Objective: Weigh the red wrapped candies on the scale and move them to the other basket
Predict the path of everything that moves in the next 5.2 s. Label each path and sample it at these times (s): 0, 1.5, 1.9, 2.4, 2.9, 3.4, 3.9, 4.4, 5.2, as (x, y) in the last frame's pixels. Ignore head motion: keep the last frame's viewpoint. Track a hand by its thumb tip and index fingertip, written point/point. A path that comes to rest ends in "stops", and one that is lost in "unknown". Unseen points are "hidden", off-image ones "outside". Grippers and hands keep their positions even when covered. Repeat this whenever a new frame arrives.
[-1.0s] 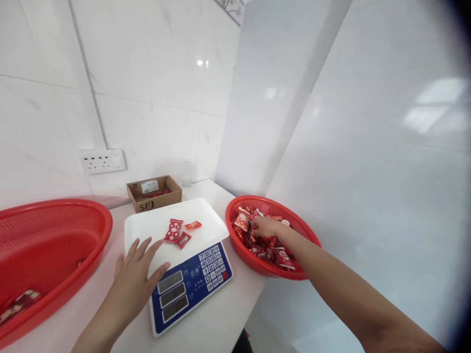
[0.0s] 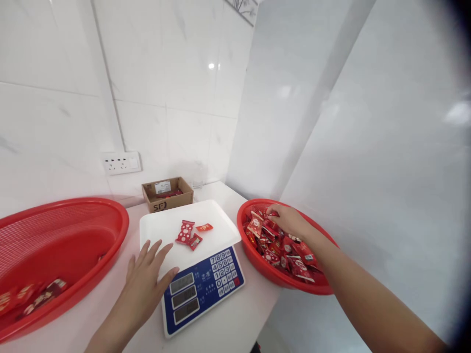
orange-red packet with white logo: (255, 226) (255, 226) (255, 226) (255, 226) (255, 226) (255, 226) (255, 226) (255, 226) (239, 218)
right hand: (271, 215)/(266, 216) (240, 218)/(240, 218) (226, 225)/(220, 217) (204, 224)/(196, 219) (246, 226)/(240, 222) (209, 231)/(202, 220) (268, 250)/(264, 235) (270, 240)/(268, 240) (258, 238)/(258, 230)

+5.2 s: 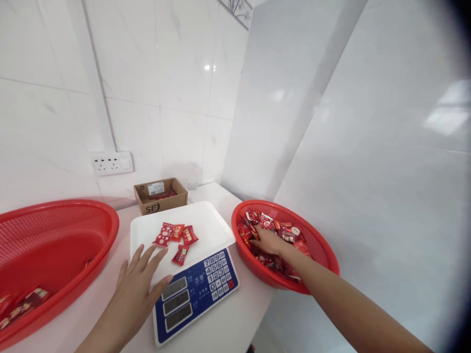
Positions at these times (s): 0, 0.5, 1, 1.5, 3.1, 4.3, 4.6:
orange-red packet with white logo: (233, 220) (223, 215) (197, 224) hidden (207, 227) stops
right hand: (253, 240)/(252, 231) (223, 221)/(222, 210) (175, 264)/(171, 233) (178, 239)/(179, 224) (274, 239)/(265, 237) (230, 226)/(228, 214) (192, 248)/(193, 221)

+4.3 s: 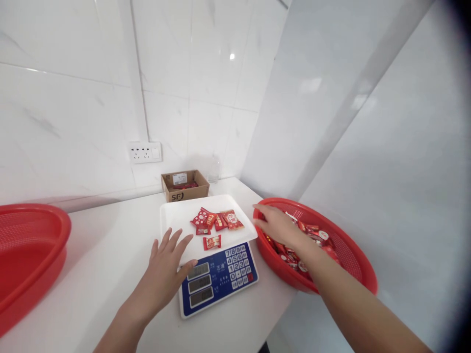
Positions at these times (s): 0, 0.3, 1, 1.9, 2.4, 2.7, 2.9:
red plastic basket: (22, 260) (22, 260) outside (91, 259) stops
left hand: (192, 257)/(192, 237) (192, 258)/(192, 237) (91, 255)/(79, 238) (224, 228)/(221, 214) (191, 209)/(195, 205) (123, 218)/(127, 206) (143, 225)/(137, 203)
right hand: (254, 220)/(252, 208) (215, 236)/(216, 212) (274, 261)/(269, 242) stops

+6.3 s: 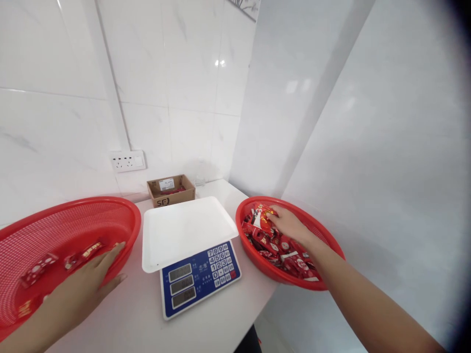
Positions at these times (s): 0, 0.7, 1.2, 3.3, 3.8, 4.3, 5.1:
red and yellow snack packet: (265, 220) (168, 233) stops
right hand: (268, 213)/(263, 213) (244, 226)/(240, 213) unknown

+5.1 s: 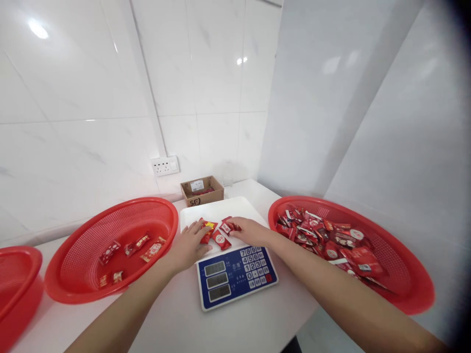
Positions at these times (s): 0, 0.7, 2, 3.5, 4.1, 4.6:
red and yellow snack packet: (207, 230) (207, 230) (207, 230) (207, 230) (190, 213) (182, 205)
slim dark red candy: hidden hidden (281, 203) (209, 214) hidden hidden
red plastic basket: (13, 289) hidden hidden (89, 266) (127, 245) (127, 245)
left hand: (208, 246)/(211, 228) (204, 264)/(207, 244) (202, 266)/(205, 245) (153, 254)/(153, 239) (223, 222)/(218, 214) (190, 204)/(185, 206)
right hand: (231, 232)/(224, 222) (324, 267)/(310, 260) (278, 204)/(273, 200) (294, 263)/(287, 245) stops

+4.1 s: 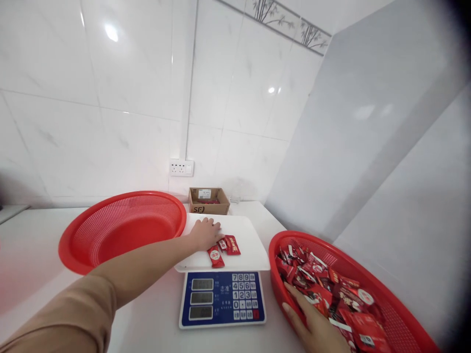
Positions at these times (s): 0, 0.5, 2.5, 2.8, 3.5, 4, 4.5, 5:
red and yellow snack packet: (193, 219) (188, 208) (138, 233) stops
red and yellow snack packet: hidden hidden hidden hidden (269, 238) (222, 238) (209, 239) (218, 233)
left hand: (223, 237)/(219, 227) (196, 209)/(190, 210) (190, 258)/(193, 238) (200, 258)/(204, 240) (201, 258)/(205, 244) (205, 263)/(209, 235) (201, 243)/(204, 232) (205, 254)/(204, 229)
right hand: (288, 303)/(285, 284) (288, 304)/(285, 285) (298, 301)/(284, 292) unknown

